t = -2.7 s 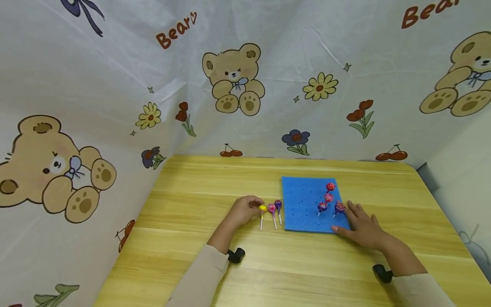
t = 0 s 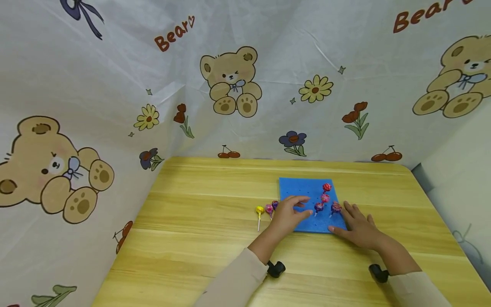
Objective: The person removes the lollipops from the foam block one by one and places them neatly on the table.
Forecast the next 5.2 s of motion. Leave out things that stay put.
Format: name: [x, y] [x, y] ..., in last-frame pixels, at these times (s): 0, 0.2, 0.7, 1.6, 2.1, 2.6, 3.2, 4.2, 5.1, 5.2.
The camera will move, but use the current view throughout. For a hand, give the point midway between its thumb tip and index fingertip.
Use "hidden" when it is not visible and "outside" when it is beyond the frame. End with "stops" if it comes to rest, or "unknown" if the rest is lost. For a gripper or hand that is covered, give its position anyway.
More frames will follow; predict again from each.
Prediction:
purple lollipop: [319, 207] [319, 207] [319, 207] [318, 207] [320, 204] [315, 204] [304, 204] [277, 204] [252, 205] [251, 206]
left hand: [316, 205] [319, 205] [323, 207] [325, 208] [327, 205] [323, 204] [311, 204] [283, 204] [259, 202] [258, 204]

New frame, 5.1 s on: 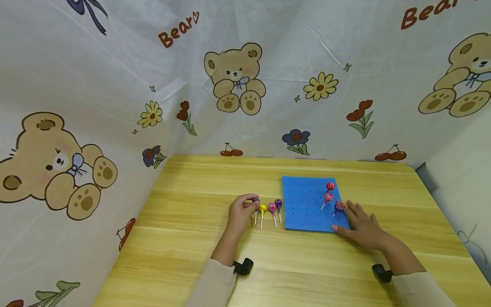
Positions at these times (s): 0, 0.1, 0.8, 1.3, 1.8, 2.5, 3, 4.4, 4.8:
left hand: [262, 201] [261, 202] [260, 206] [260, 207] [260, 207] [259, 205] [259, 198] [315, 206] [327, 209]

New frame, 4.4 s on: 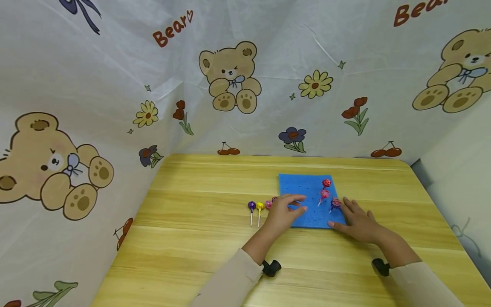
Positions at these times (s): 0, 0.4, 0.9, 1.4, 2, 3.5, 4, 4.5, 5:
purple lollipop: [335, 204] [335, 204] [335, 204] [335, 204] [337, 204] [337, 203] [334, 201] [322, 199] [308, 198]
left hand: [311, 203] [323, 206] [334, 206] [338, 204] [342, 205] [344, 203] [340, 201] [328, 199] [315, 198]

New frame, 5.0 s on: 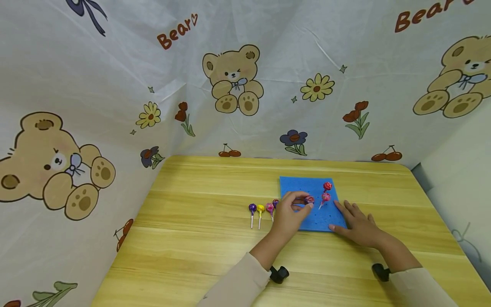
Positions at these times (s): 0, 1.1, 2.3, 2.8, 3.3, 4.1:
purple lollipop: [309, 200] [266, 195] [243, 205] stops
left hand: [316, 201] [271, 194] [249, 202] stops

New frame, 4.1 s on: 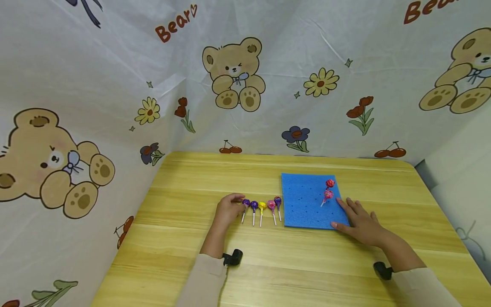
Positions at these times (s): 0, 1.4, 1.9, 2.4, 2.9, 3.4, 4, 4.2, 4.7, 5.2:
left hand: [249, 202] [262, 187] [274, 189] [289, 191] [305, 193] [317, 195] [330, 194] [334, 193] [338, 194] [336, 199]

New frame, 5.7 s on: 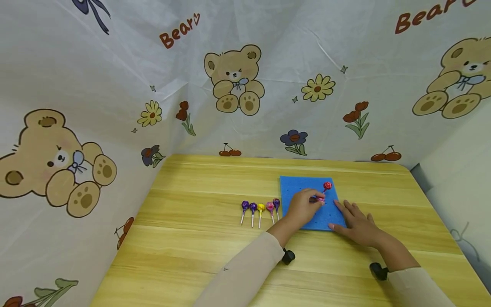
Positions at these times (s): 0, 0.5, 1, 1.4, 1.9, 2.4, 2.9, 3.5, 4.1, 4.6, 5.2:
pink lollipop: [321, 200] [320, 197] [319, 193] [315, 195] [299, 195] [276, 193] [254, 192] [237, 192] [237, 200] stops
left hand: [329, 200] [330, 197] [328, 192] [324, 193] [307, 193] [284, 191] [261, 190] [242, 190] [242, 199] stops

